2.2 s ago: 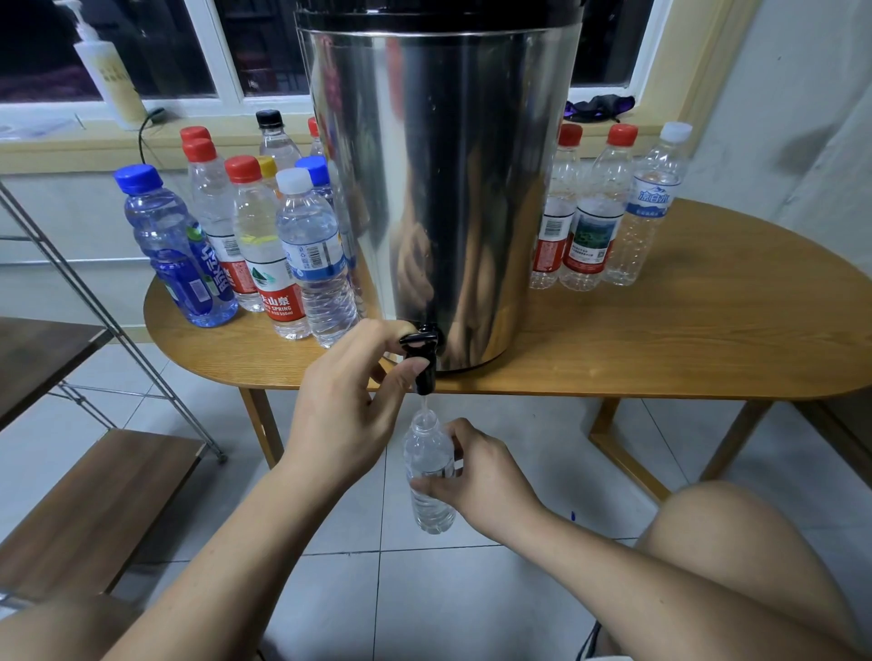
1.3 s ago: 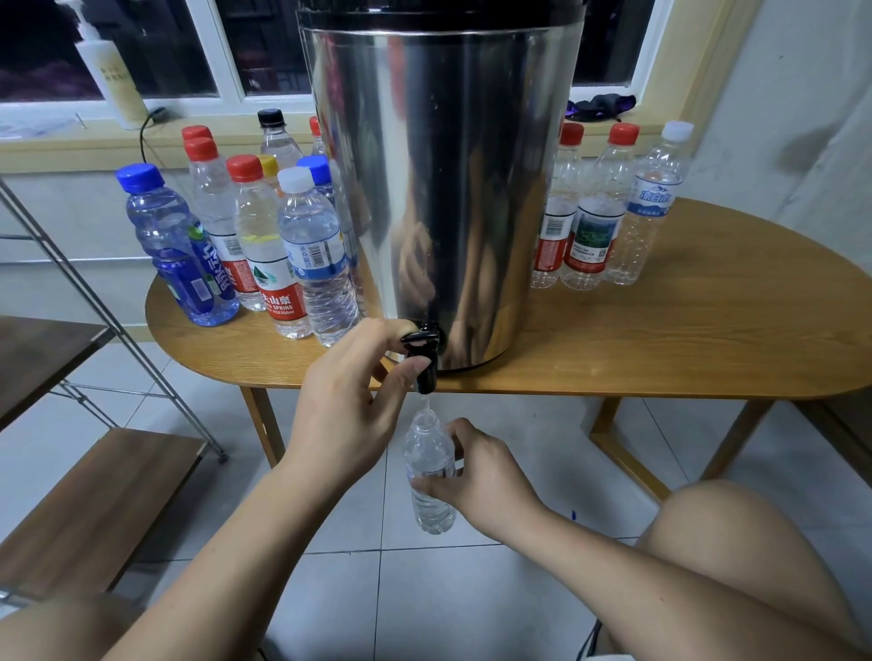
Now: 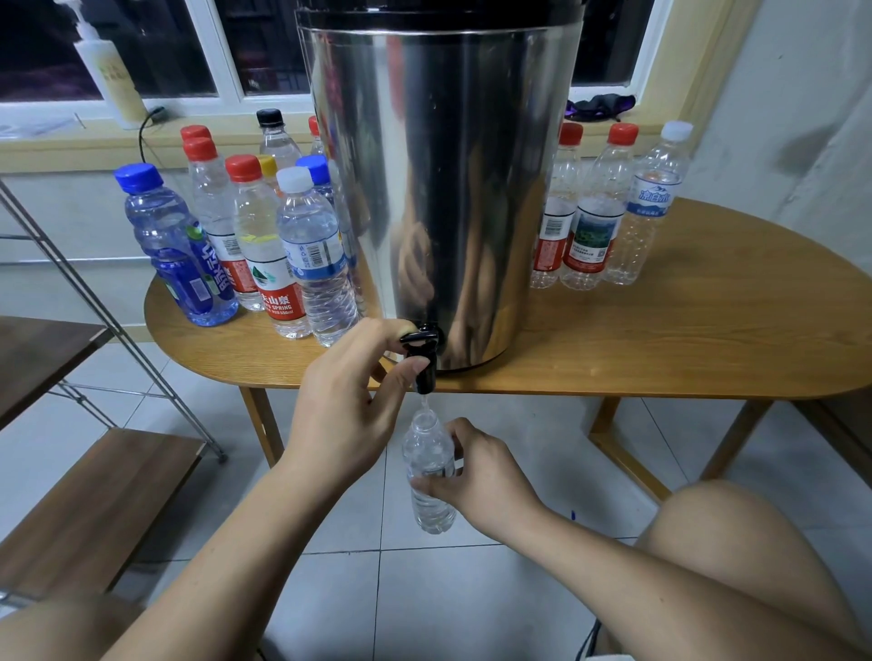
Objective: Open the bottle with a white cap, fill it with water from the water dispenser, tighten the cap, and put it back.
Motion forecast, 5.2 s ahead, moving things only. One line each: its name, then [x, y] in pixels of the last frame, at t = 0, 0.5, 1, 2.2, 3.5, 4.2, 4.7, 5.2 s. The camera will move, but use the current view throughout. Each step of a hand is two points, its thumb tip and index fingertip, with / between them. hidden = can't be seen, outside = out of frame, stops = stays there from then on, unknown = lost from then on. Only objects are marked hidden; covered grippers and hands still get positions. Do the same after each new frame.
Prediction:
clear water bottle with blue label: [431, 473] [431, 472] [430, 473] [427, 481] [428, 507] [430, 501] [438, 496] [448, 470]
white bottle cap: hidden hidden hidden [352, 373] [400, 452] [404, 445] [417, 441] [451, 407]
left hand: [411, 359]/[415, 343] [413, 360]/[415, 344] [411, 361]/[415, 344] [371, 382]/[371, 365] [415, 472]/[427, 448] [429, 463]/[417, 435] [429, 452]/[416, 438] [455, 520]/[443, 437]
right hand: [414, 479]/[438, 447] [414, 478]/[438, 445] [413, 480]/[437, 442] [408, 486]/[436, 455] [406, 514]/[430, 471] [409, 511]/[439, 473] [417, 508]/[444, 469] [431, 485]/[457, 435]

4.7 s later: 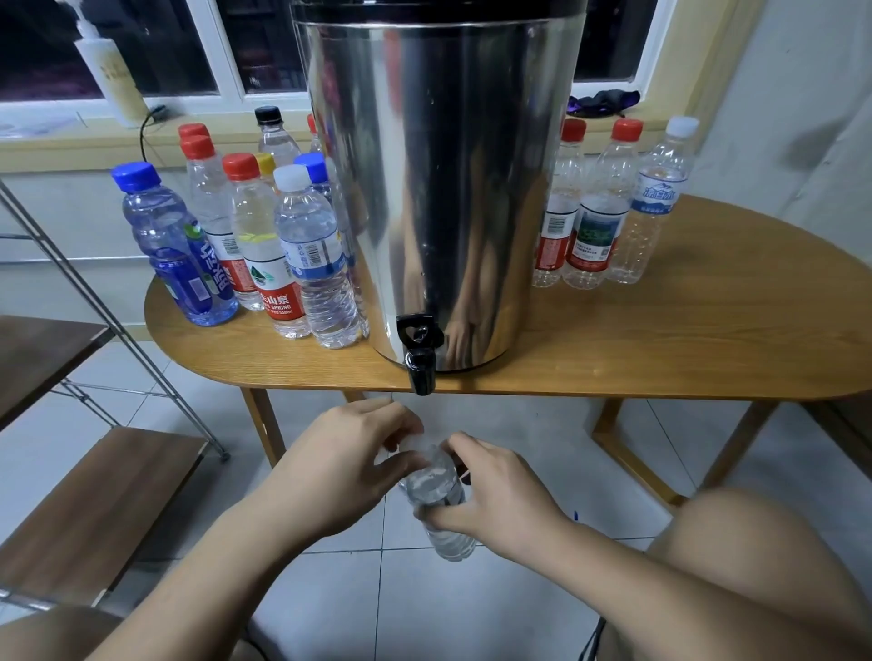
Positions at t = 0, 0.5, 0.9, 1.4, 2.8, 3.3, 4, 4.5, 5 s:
clear water bottle with blue label: [437, 499] [447, 473] [432, 450] [263, 319] [195, 268] stops
white bottle cap: [416, 444] [451, 409] [465, 392] [226, 227] [152, 182] stops
clear water bottle with blue label: [651, 203] [651, 203] [651, 203] [651, 203] [651, 203] [651, 203] [653, 208] [631, 241] [454, 453]
white bottle cap: [683, 125] [683, 125] [683, 125] [683, 125] [683, 125] [683, 125] [688, 129] [682, 131] [455, 354]
left hand: [428, 455]/[415, 440] [454, 523]/[442, 439] [443, 490]/[430, 426] [298, 347]/[251, 300] [332, 389]/[324, 368] [403, 436]/[400, 421] [437, 460]/[439, 437] [423, 441]/[427, 422] [402, 407]/[406, 399]
right hand: [417, 511]/[444, 470] [430, 488]/[457, 437] [431, 475]/[452, 415] [423, 475]/[434, 438] [497, 385]/[507, 377] [619, 261]/[660, 246] [624, 233]/[661, 206] [590, 272]/[628, 233] [442, 489]/[456, 429]

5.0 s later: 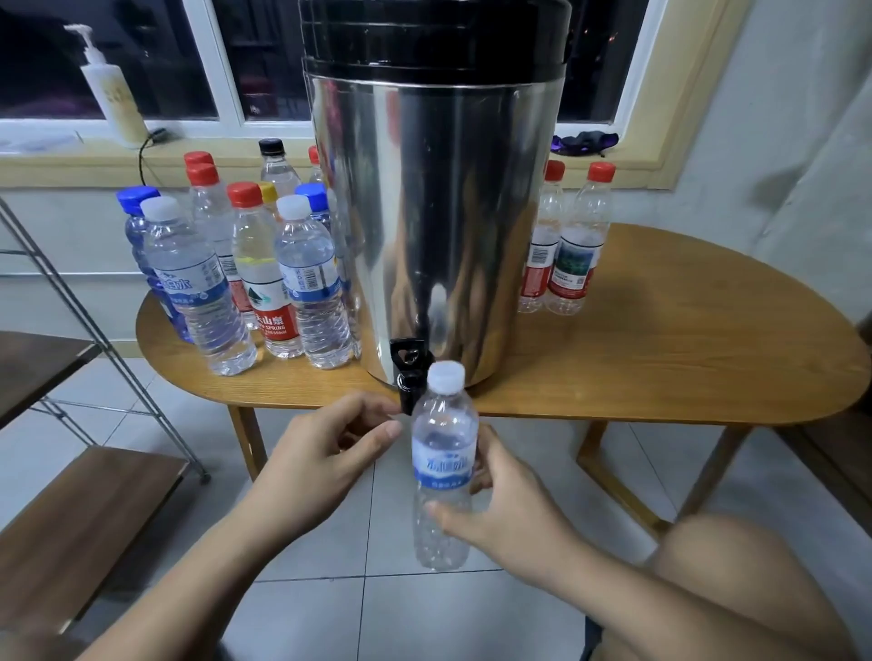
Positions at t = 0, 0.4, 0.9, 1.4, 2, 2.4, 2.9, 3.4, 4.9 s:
clear water bottle with blue label: [443, 470] [425, 508] [444, 513] [450, 516] [445, 509] [437, 510] [439, 500] [429, 496] [419, 494]
white bottle cap: [446, 376] [408, 439] [398, 458] [403, 452] [395, 456] [358, 405] [342, 386] [325, 381] hidden
left hand: [392, 427]/[396, 419] [405, 455]/[406, 432] [407, 475]/[416, 448] [421, 462]/[399, 458] [404, 470]/[401, 450] [376, 416]/[362, 402] [364, 393]/[351, 371] [372, 348]/[382, 330] [404, 377]/[397, 371]
right hand: [429, 509]/[444, 449] [426, 546]/[436, 493] [417, 528]/[423, 463] [414, 529]/[423, 458] [410, 528]/[423, 453] [409, 524]/[422, 456] [415, 509]/[428, 458] [405, 503]/[423, 451] [395, 501]/[419, 455]

